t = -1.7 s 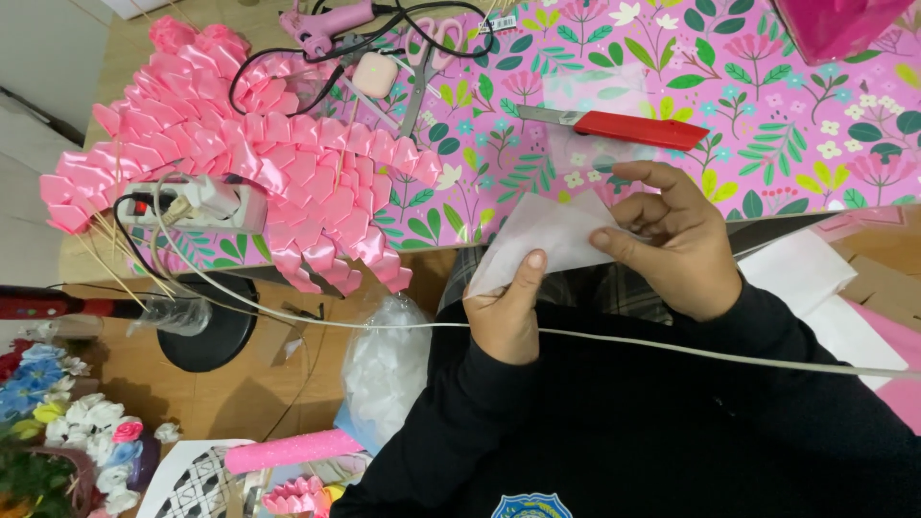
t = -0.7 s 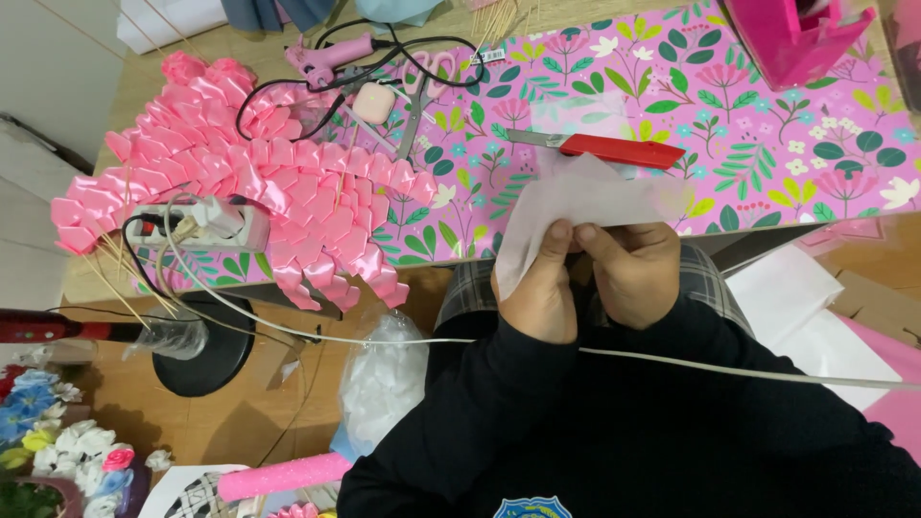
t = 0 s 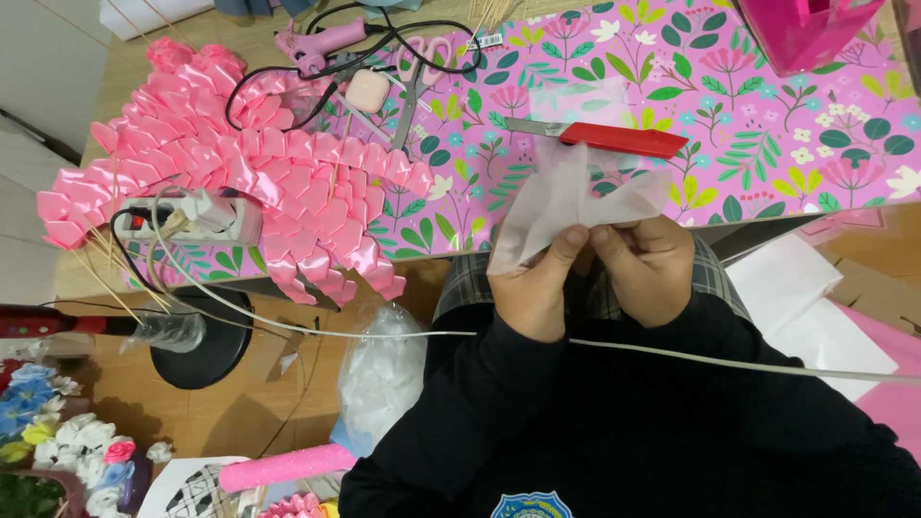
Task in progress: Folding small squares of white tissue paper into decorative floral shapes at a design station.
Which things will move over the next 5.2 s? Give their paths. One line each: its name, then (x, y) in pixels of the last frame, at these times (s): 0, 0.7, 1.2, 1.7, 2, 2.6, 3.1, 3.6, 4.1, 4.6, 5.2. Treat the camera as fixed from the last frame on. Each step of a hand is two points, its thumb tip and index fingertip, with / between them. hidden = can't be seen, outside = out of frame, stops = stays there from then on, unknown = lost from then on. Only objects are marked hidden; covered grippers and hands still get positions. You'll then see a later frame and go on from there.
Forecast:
white tissue paper square: (573, 201) (599, 209) (600, 242) (602, 246) (602, 233) (600, 231) (603, 226) (601, 238) (587, 230) (552, 216) (578, 212)
left hand: (584, 229)/(536, 189) (602, 244)/(579, 214) (601, 259)/(587, 246) (600, 271)/(587, 251) (597, 265)/(584, 257) (592, 258)/(586, 253) (593, 256)/(585, 247) (576, 244)/(581, 248) (562, 236)/(562, 243) (569, 241)/(572, 232) (587, 244)/(589, 236)
right hand: (602, 234)/(596, 220) (606, 224)/(604, 216) (592, 247)/(598, 243) (593, 261)/(601, 252) (594, 253)/(593, 239) (602, 254)/(607, 233) (608, 258)/(607, 248) (594, 294)/(613, 273) (631, 254)/(629, 264) (612, 264)/(614, 245) (603, 244)/(606, 240)

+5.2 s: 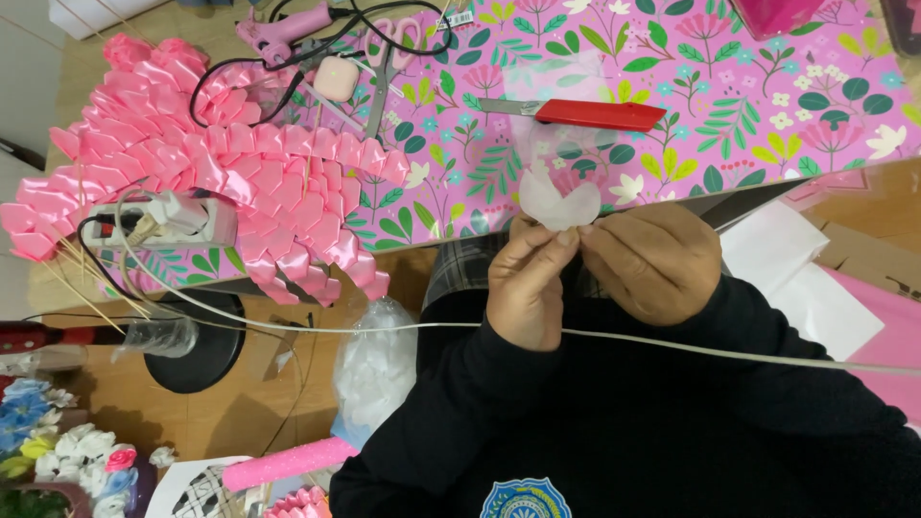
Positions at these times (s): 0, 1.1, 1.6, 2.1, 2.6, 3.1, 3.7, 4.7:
white tissue paper square: (557, 201) (581, 213) (609, 191) (549, 202) (542, 200) (539, 201) (530, 201) (511, 205)
left hand: (568, 234)/(570, 225) (597, 228)/(597, 210) (616, 215)/(615, 198) (559, 226)/(559, 216) (549, 223)/(552, 211) (549, 227)/(550, 219) (546, 229)/(548, 218) (531, 229)/(534, 211)
right hand: (583, 234)/(585, 231) (603, 236)/(616, 222) (624, 216)/(635, 222) (826, 10)/outside (801, 18)/(809, 28) (823, 65)/(829, 60) (871, 144)/(859, 132) outside

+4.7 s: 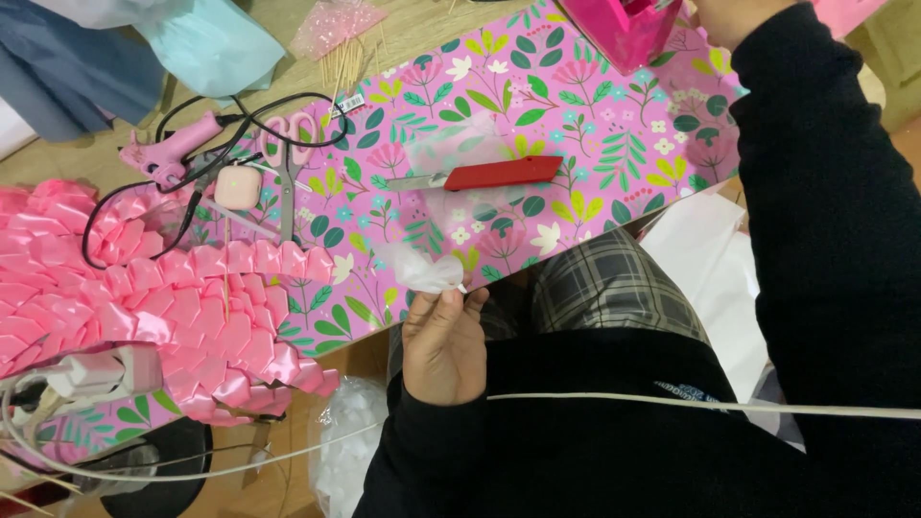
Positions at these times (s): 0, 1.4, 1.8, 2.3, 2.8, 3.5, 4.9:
white tissue paper square: (429, 270) (433, 262) (433, 257) (457, 257) (466, 298) (484, 312) (543, 356)
left hand: (453, 289)/(453, 271) (454, 283)/(455, 283) (457, 284)/(457, 285) (473, 292)/(474, 286) (493, 327)/(487, 306) (502, 342)/(498, 323) (531, 357)/(482, 321)
right hand: outside (679, 17)/(697, 16) (662, 21)/(666, 23) (548, 295)/(535, 298) (509, 354)/(497, 354) (512, 361)/(514, 357) (537, 344)/(531, 334)

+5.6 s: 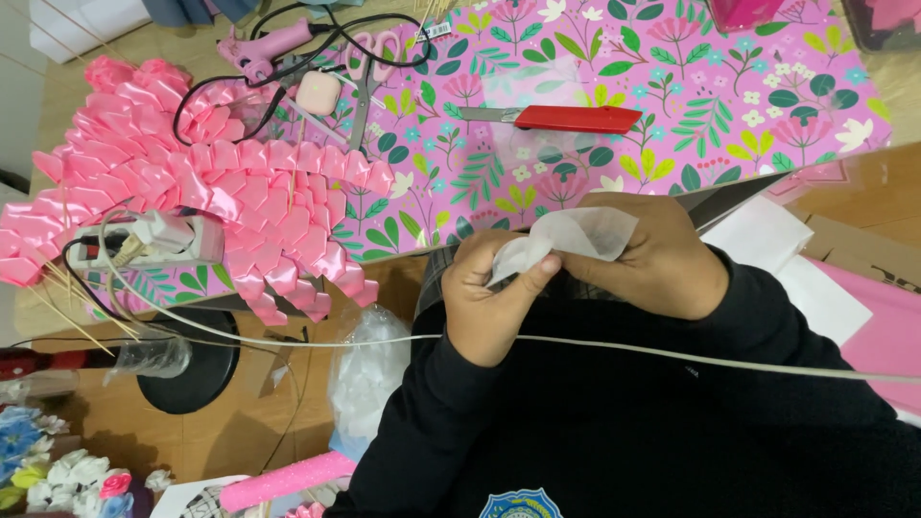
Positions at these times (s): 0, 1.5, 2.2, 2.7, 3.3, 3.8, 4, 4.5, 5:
white tissue paper square: (564, 239) (554, 229) (554, 231) (535, 229) (535, 245) (536, 251) (535, 246) (525, 224) (532, 207)
left hand: (553, 259)/(538, 251) (550, 244)/(546, 235) (549, 246)/(542, 243) (554, 257)/(543, 244) (555, 270)/(554, 249) (554, 259)/(555, 242) (547, 258)/(543, 248) (549, 254)/(519, 228) (546, 247)/(536, 240)
right hand: (562, 255)/(566, 237) (565, 251)/(563, 237) (560, 253)/(559, 243) (559, 253)/(561, 247) (569, 276)/(558, 263) (565, 266)/(558, 266) (561, 271)/(559, 275) (556, 249)/(557, 251) (555, 242)/(559, 244)

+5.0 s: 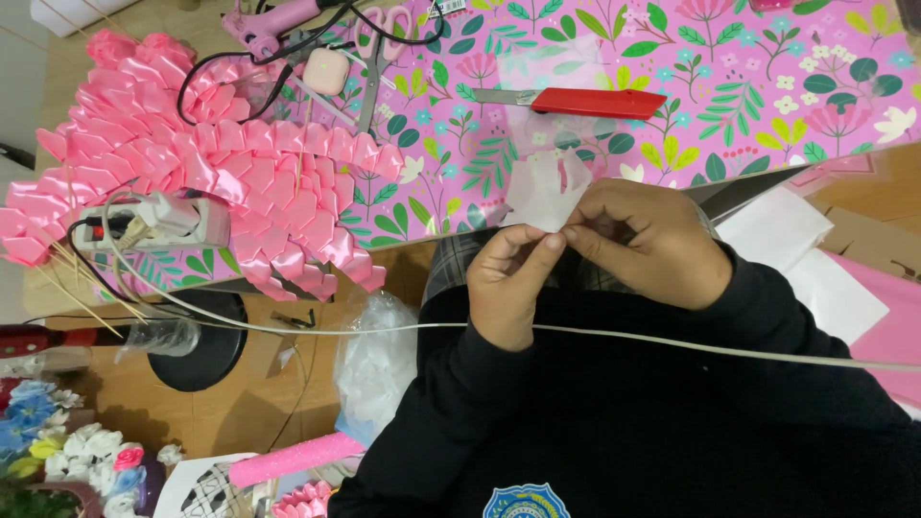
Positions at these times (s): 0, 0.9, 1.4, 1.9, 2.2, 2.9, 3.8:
white tissue paper square: (547, 194) (543, 205) (541, 225) (556, 234) (549, 235) (579, 219) (484, 292)
left hand: (561, 236)/(550, 229) (547, 235)/(541, 236) (548, 240)/(548, 243) (556, 247)/(557, 246) (564, 253)/(568, 232) (553, 250)/(545, 244) (489, 326)/(497, 305)
right hand: (571, 232)/(574, 233) (568, 238)/(558, 237) (572, 246)/(563, 201) (574, 261)/(584, 228) (577, 256)/(588, 220) (567, 246)/(587, 190) (487, 325)/(476, 196)

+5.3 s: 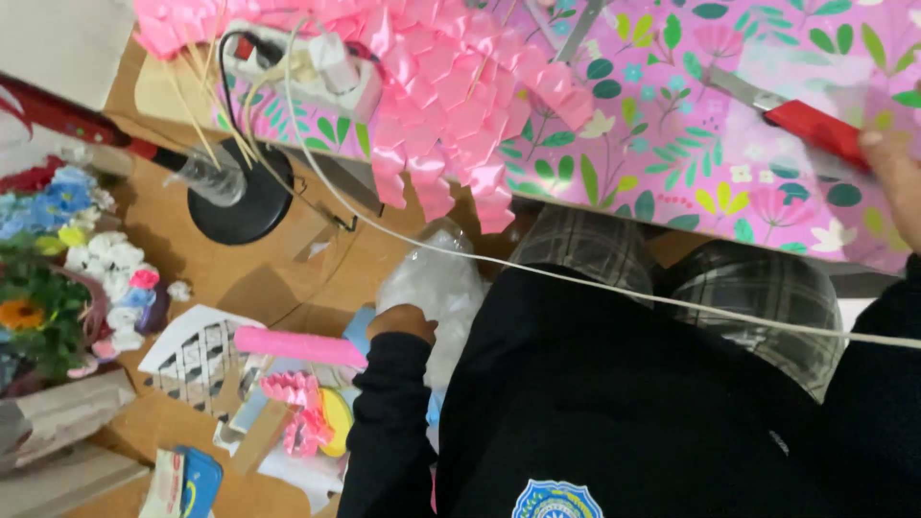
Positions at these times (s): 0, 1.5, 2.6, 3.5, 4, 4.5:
white tissue paper square: (806, 101) (752, 97) (681, 158) (743, 227) (750, 215) (742, 205)
red utility knife: (806, 124) (881, 105) stops
left hand: (434, 320)/(415, 321) (787, 136)/(692, 71) (650, 141)/(649, 95) (674, 213)/(744, 149) (687, 221)/(747, 166) (645, 209)/(703, 156)
right hand: (874, 130)/(864, 134) (768, 153)/(761, 137) outside (800, 244)/(777, 245) (776, 231)/(789, 233) (795, 218)/(868, 153)

